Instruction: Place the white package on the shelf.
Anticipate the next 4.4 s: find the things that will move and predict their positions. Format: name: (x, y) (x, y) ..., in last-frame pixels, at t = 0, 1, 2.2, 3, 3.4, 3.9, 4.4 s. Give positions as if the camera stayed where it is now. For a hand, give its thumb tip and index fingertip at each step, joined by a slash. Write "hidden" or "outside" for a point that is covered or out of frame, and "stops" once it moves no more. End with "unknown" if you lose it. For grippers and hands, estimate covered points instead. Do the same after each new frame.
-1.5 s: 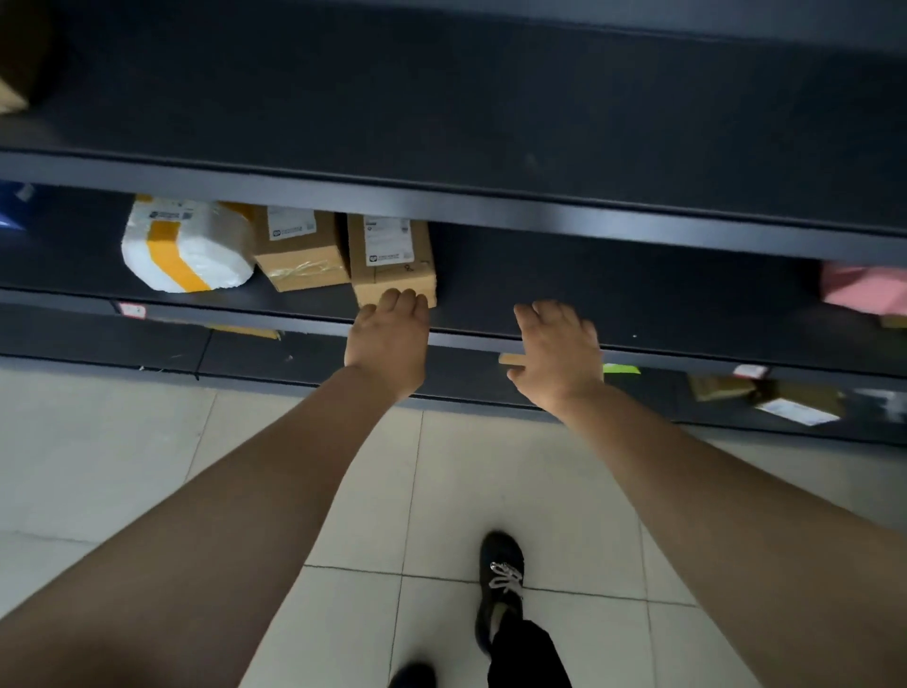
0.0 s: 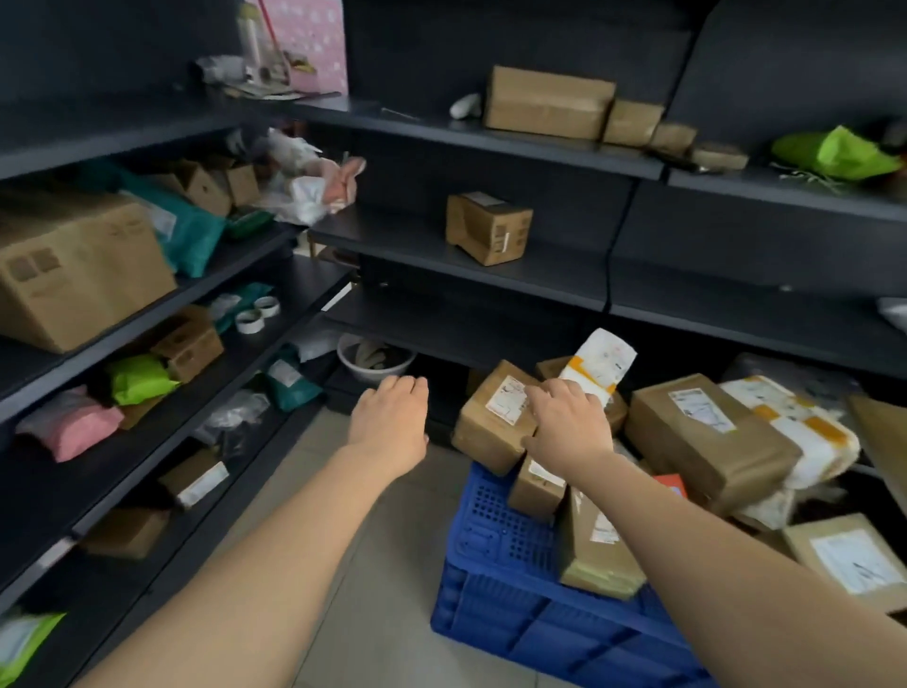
white package with orange tape: (597, 369) (596, 363) (457, 286) outside outside hidden hidden
left hand: (431, 428)/(423, 368) (573, 390)/(560, 368) (477, 349)/(452, 316) outside unknown
right hand: (525, 426)/(527, 388) (590, 403)/(604, 400) (503, 332)/(501, 300) outside outside unknown

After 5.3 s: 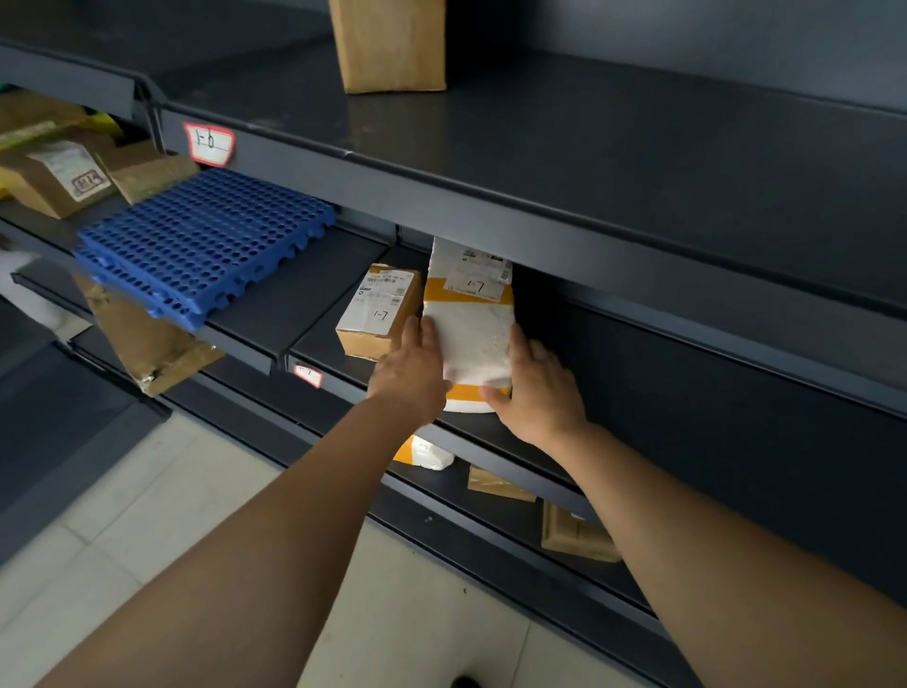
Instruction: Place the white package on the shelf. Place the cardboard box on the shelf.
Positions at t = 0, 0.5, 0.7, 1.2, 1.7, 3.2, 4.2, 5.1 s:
left hand: (450, 378)/(426, 307) (487, 453)/(523, 376) (603, 571)/(670, 486) unknown
right hand: (479, 384)/(511, 317) (612, 513)/(658, 434) outside/(858, 621) unknown

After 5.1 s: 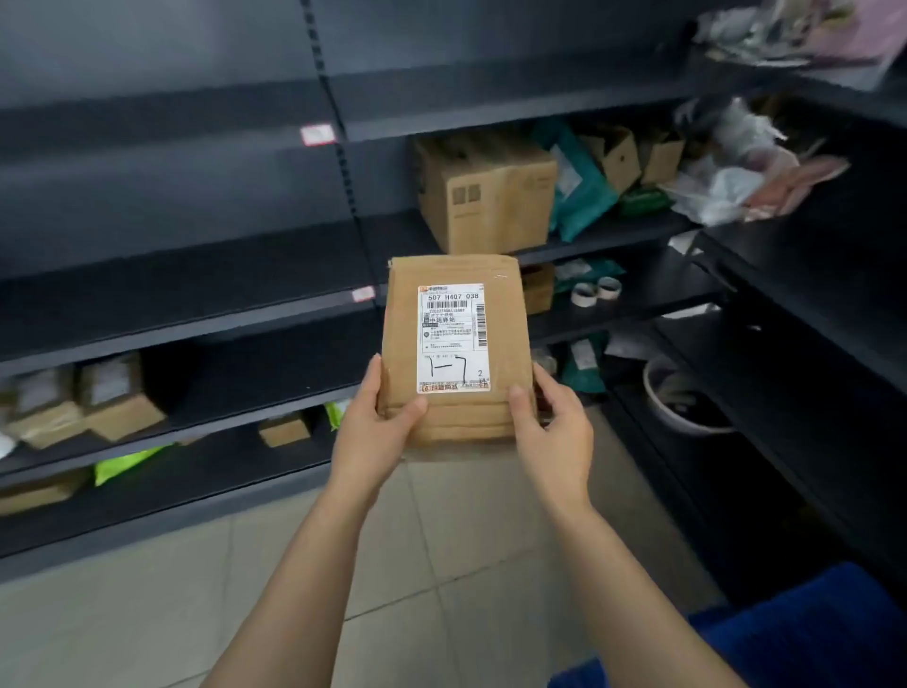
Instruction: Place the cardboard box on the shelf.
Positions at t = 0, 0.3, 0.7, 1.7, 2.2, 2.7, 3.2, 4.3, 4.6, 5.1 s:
cardboard box with label marked 1-7: (456, 352) (263, 341) (93, 350) outside outside outside outside stops
left hand: (426, 396)/(378, 347) (198, 386)/(142, 346) outside outside outside outside outside (276, 472)/(312, 406) (463, 579)/(512, 496) (744, 686)/(816, 623)
right hand: (514, 388)/(532, 360) (300, 359)/(322, 330) (106, 344)/(126, 318) outside outside outside outside (334, 549)/(383, 504) outside/(608, 655) outside

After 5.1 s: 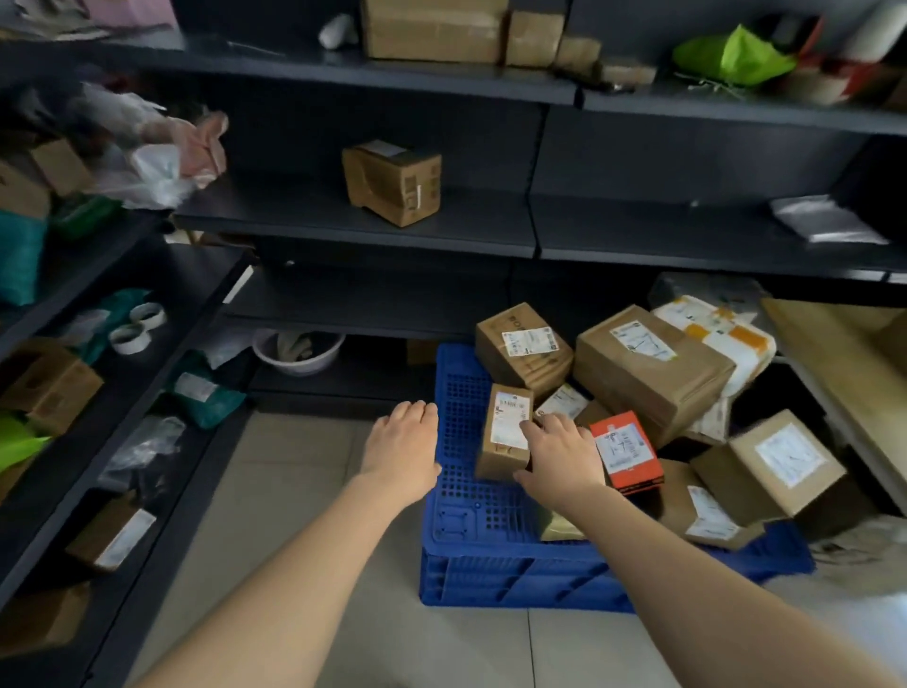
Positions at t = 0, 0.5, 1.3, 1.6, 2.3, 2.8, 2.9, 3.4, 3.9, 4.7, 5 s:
cardboard box with torn label: (560, 511) (560, 511) (573, 475) (579, 503) (526, 538) outside outside hidden hidden hidden hidden
left hand: (444, 455)/(433, 389) (533, 461)/(517, 422) (569, 491)/(542, 476) (570, 506)/(544, 486) (519, 601)/(474, 554) outside outside unknown
right hand: (511, 467)/(521, 423) (583, 475)/(590, 452) (596, 486)/(606, 487) (603, 507)/(615, 505) (564, 561)/(567, 524) outside/(372, 683) outside unknown

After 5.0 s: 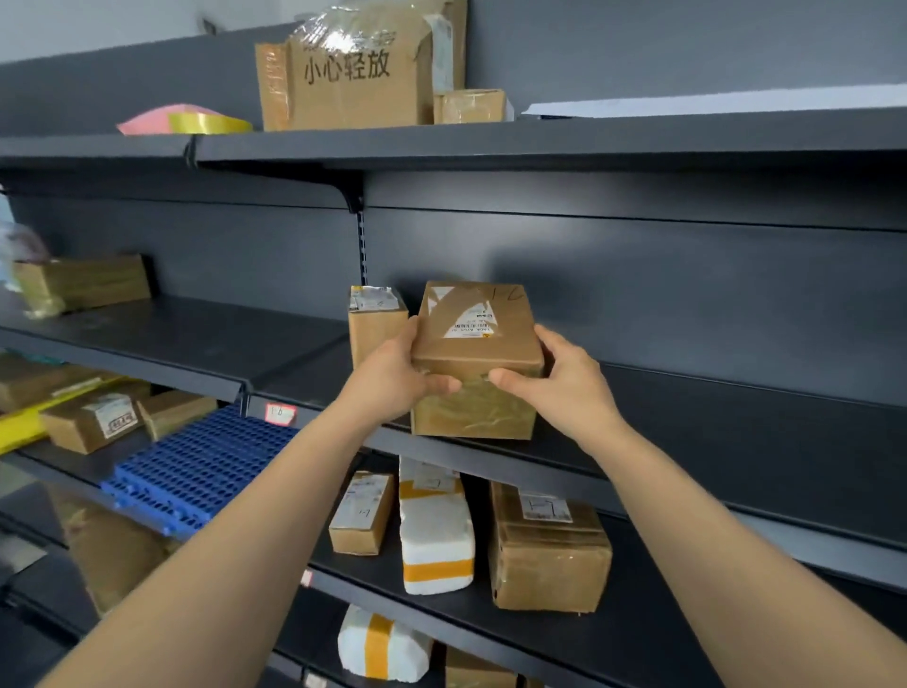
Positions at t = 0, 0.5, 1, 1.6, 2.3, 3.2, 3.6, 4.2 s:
cardboard box with torn label: (475, 357) (457, 352) stops
left hand: (461, 380)/(427, 318) (441, 379)/(421, 326) (445, 371)/(456, 313) (738, 552)/(775, 466) unknown
right hand: (493, 371)/(519, 324) (469, 374)/(499, 319) (519, 390)/(546, 333) outside unknown

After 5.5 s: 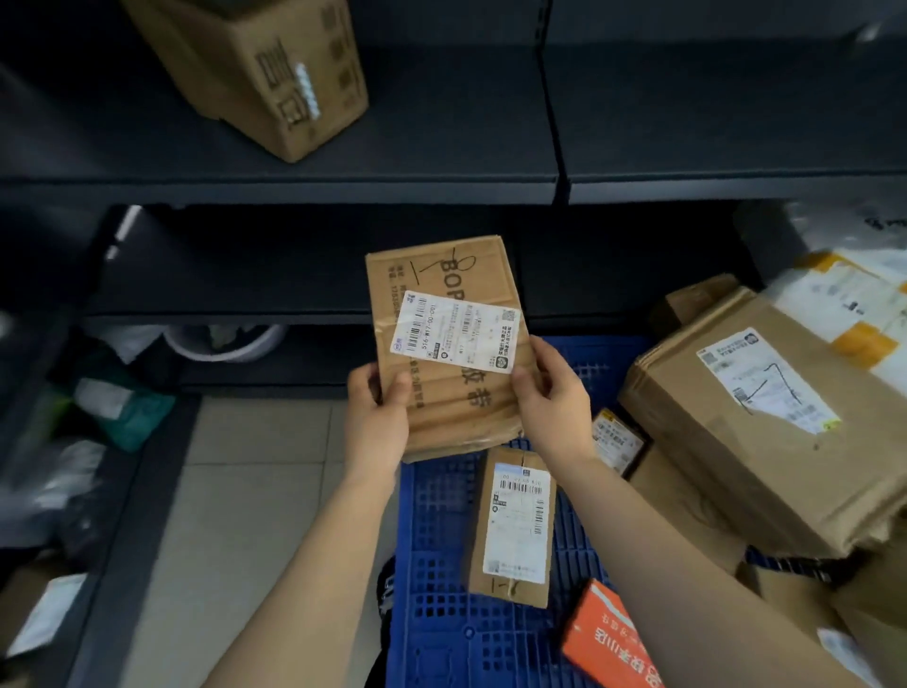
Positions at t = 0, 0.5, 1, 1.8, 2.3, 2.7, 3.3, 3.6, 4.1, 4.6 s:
cardboard box printed BOPP: (451, 345) outside hidden hidden hidden hidden hidden hidden hidden hidden
left hand: (401, 369)/(390, 360) outside unknown
right hand: (518, 365)/(529, 333) (123, 517)/(135, 393) unknown

